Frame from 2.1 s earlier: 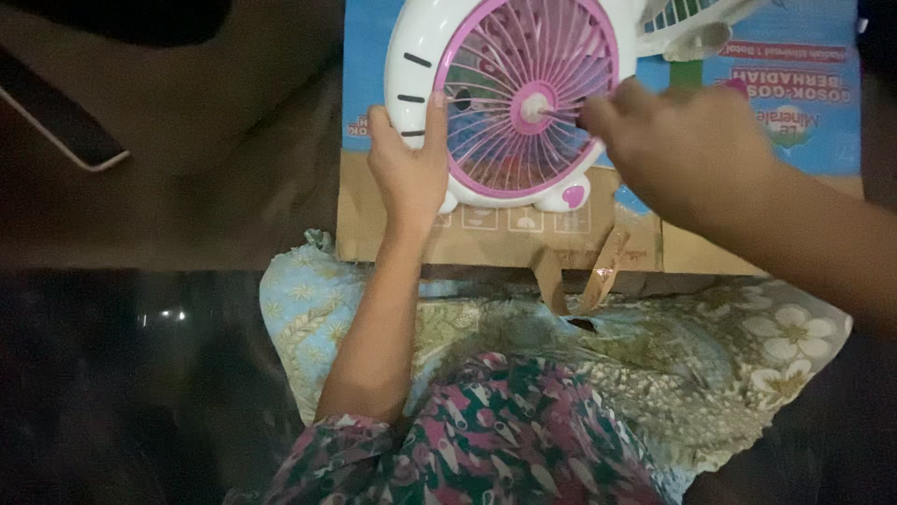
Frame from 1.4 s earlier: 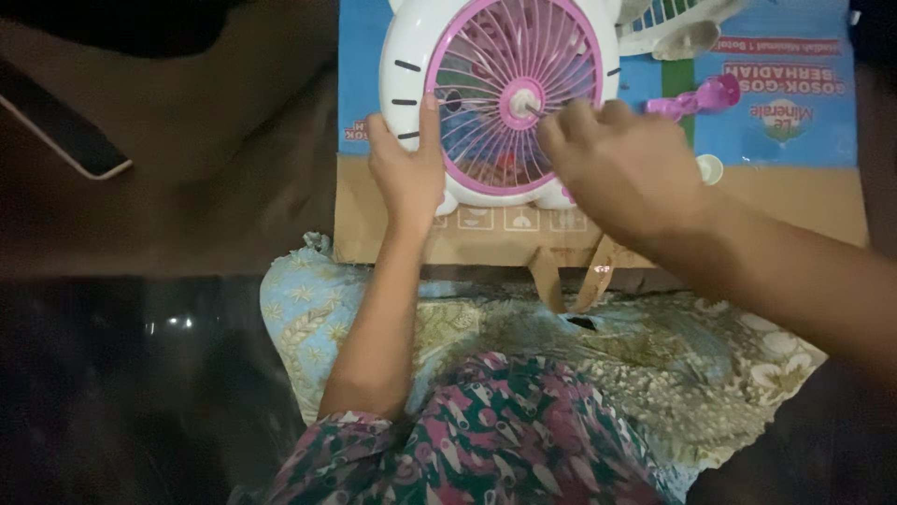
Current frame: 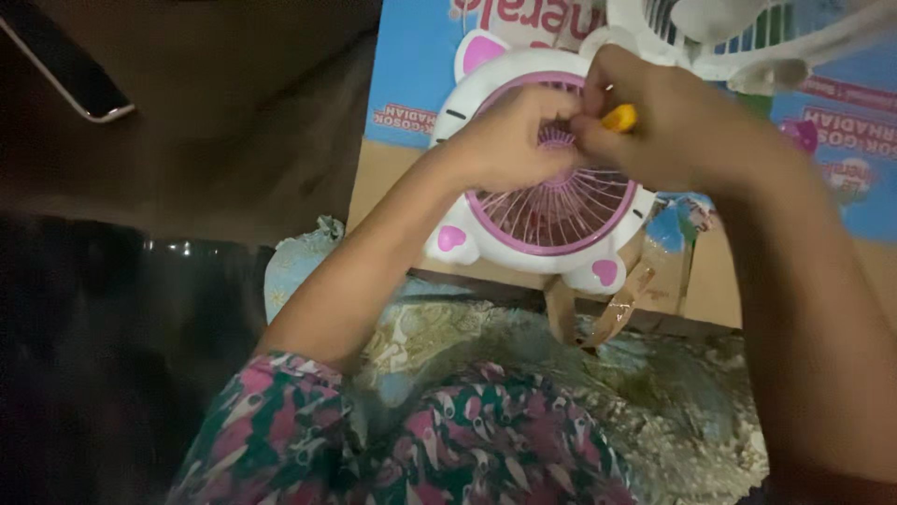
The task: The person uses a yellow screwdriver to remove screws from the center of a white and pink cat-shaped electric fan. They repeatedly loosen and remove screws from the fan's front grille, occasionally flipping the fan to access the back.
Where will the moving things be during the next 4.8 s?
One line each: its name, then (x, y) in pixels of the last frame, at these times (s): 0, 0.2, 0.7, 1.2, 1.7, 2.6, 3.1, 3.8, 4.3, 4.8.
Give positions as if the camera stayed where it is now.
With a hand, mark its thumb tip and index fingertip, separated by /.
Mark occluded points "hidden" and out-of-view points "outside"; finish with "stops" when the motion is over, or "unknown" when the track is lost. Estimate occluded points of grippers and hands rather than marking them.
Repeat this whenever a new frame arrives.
yellow screwdriver: (605, 123) (622, 104) (607, 120) (592, 136) (606, 93) (595, 139) (608, 133) (591, 141) (597, 128) (603, 132)
left hand: (574, 163)/(592, 128) (592, 151)/(593, 121) (581, 142)/(597, 117) (593, 157)/(615, 128) (595, 136)/(573, 111) (598, 167)/(595, 126) (606, 159)/(624, 122) (590, 167)/(600, 121) (600, 159)/(588, 126) (586, 163)/(593, 128)
right hand: (579, 138)/(598, 108) (586, 115)/(642, 79) (579, 112)/(584, 96) (601, 120)/(622, 116) (600, 103)/(641, 121) (597, 102)/(632, 96) (602, 96)/(645, 89) (590, 117)/(626, 108) (589, 101)/(636, 110) (609, 107)/(652, 116)

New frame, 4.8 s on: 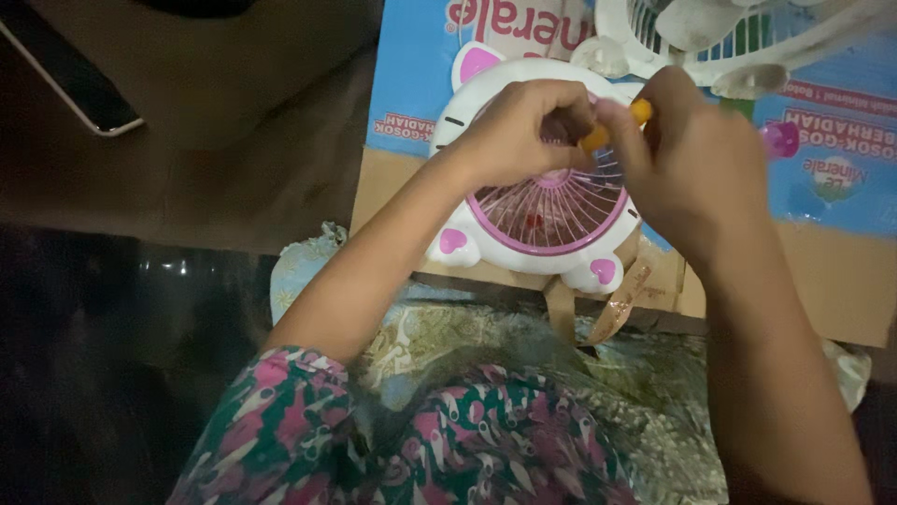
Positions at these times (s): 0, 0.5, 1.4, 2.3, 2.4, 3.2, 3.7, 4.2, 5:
yellow screwdriver: (600, 135) (599, 131) (573, 77) (595, 126) (598, 125) (597, 125) (595, 124) (602, 125) (592, 126)
left hand: (583, 165)/(590, 131) (581, 163)/(596, 133) (571, 130)/(567, 94) (582, 160)/(595, 126) (585, 159)/(594, 124) (582, 158)/(592, 123) (584, 161)/(599, 127) (596, 160)/(610, 126) (592, 157)/(572, 131)
right hand: (605, 110)/(646, 119) (617, 130)/(626, 76) (556, 179)/(559, 166) (609, 106)/(631, 87) (609, 104)/(631, 88) (613, 110)/(630, 97) (616, 126)/(621, 94) (633, 123)/(631, 74) (600, 134)/(686, 51)

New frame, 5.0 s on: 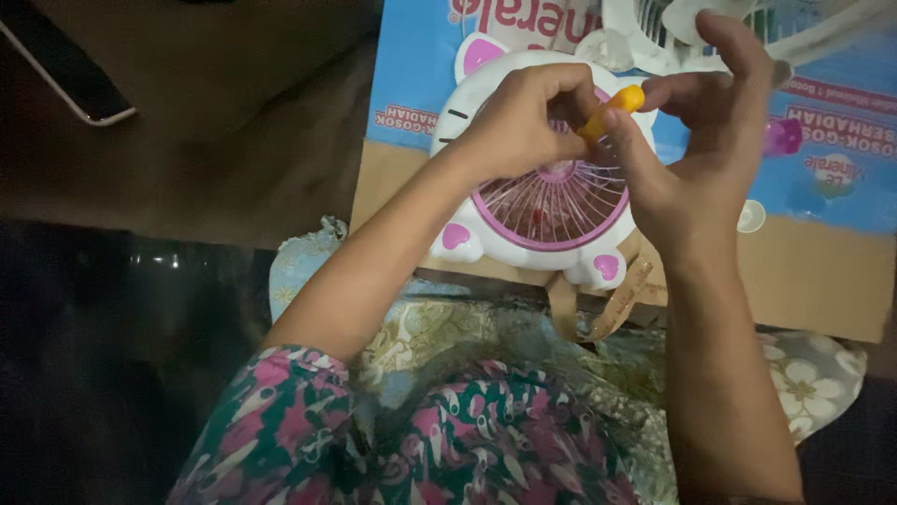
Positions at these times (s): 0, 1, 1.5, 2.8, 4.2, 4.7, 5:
yellow screwdriver: (603, 119) (610, 125) (609, 124) (601, 128) (542, 50) (549, 55) (583, 96)
left hand: (601, 151)/(581, 124) (596, 154)/(612, 125) (601, 156)/(619, 123) (594, 167)/(593, 122) (588, 93)/(567, 64) (590, 98)/(572, 70) (609, 137)/(598, 112)
right hand: (611, 129)/(707, 43) (623, 119)/(689, 19) (624, 122)/(660, 67) (607, 128)/(665, 49) (562, 159)/(571, 154) (562, 162)/(574, 146) (610, 129)/(626, 101)

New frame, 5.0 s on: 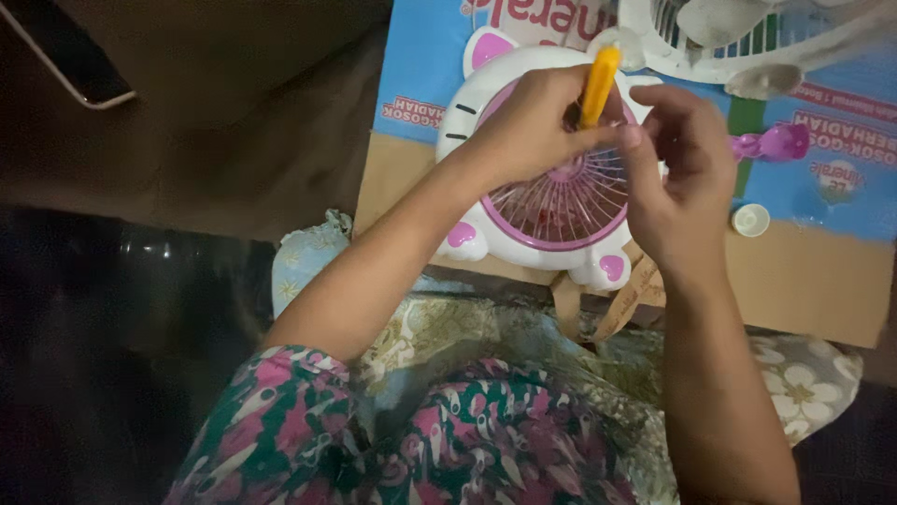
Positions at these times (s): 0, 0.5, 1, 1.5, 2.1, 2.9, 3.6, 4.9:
yellow screwdriver: (596, 98) (628, 110) (628, 119) (628, 120) (623, 130) (624, 129) (624, 133) (621, 125)
left hand: (620, 140)/(609, 114) (602, 147)/(630, 103) (565, 140)/(587, 106) (568, 172)/(574, 151) (597, 156)/(621, 124) (611, 165)/(615, 122) (612, 163)/(635, 125) (607, 161)/(614, 132)
right hand: (623, 132)/(640, 104) (640, 108)/(657, 88) (650, 116)/(664, 101) (652, 123)/(664, 107) (625, 135)/(637, 83) (637, 106)/(671, 97) (638, 116)/(656, 96) (633, 124)/(704, 39)

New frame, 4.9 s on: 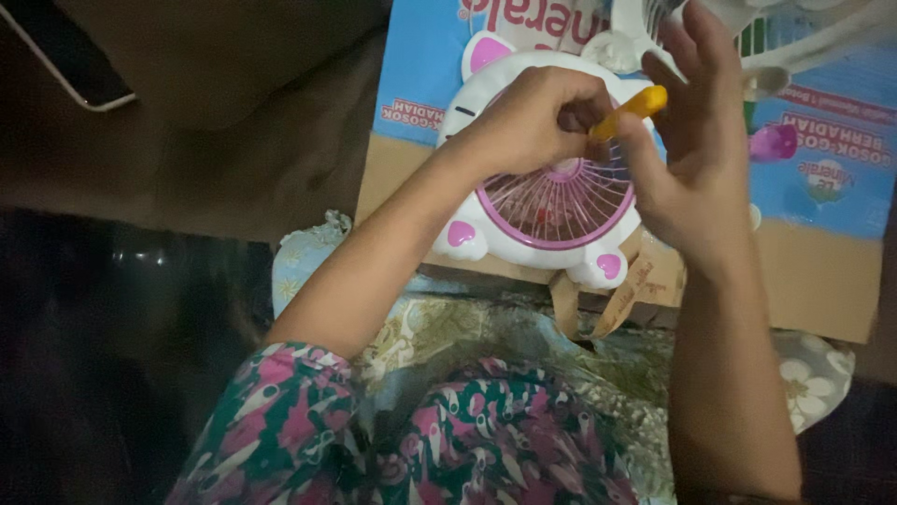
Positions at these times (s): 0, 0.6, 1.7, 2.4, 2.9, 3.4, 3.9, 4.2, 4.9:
yellow screwdriver: (617, 121) (614, 127) (613, 89) (599, 52) (624, 130) (669, 140) (655, 134) (643, 130) (636, 131)
left hand: (603, 157)/(609, 128) (609, 155)/(606, 128) (612, 134)/(595, 101) (601, 99)/(585, 68) (619, 159)/(621, 125) (554, 160)/(556, 142) (559, 150)/(560, 137) stops
right hand: (629, 120)/(698, 35) (626, 111)/(686, 46) (628, 128)/(626, 113) (565, 165)/(581, 147) (641, 124)/(660, 98) (720, 111)/(700, 124) (698, 115)/(685, 119) (679, 108)/(675, 113) (658, 109)/(662, 111)

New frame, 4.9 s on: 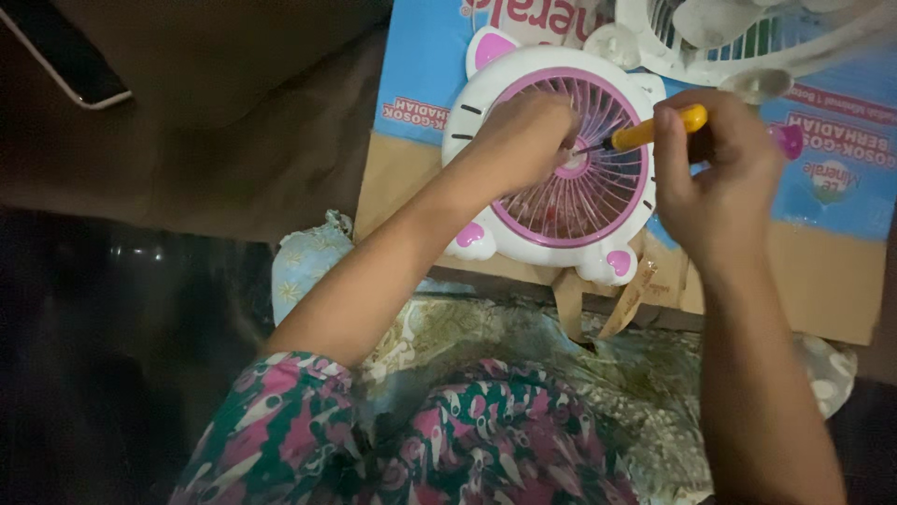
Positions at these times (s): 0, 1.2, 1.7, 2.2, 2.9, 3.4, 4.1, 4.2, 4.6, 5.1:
yellow screwdriver: (641, 133) (622, 124) (627, 125) (626, 118) (613, 120) (623, 114) (629, 107) (634, 115) (622, 108) (617, 113)
left hand: (561, 149)/(563, 140) (597, 156)/(602, 127) (606, 152)/(616, 115) (611, 146)/(615, 105) (620, 152)/(625, 116) (623, 149)/(640, 107) (615, 139)/(636, 105) (617, 143)/(629, 106) (621, 142)/(623, 111) (615, 145)/(631, 114)
right hand: (663, 111)/(666, 114) (630, 94)/(683, 94) (646, 100)/(697, 88) (641, 98)/(695, 78) (628, 110)/(658, 93) (644, 100)/(658, 80) (640, 114)/(654, 78) (641, 101)/(680, 65) (634, 115)/(634, 72) (631, 118)/(632, 86)

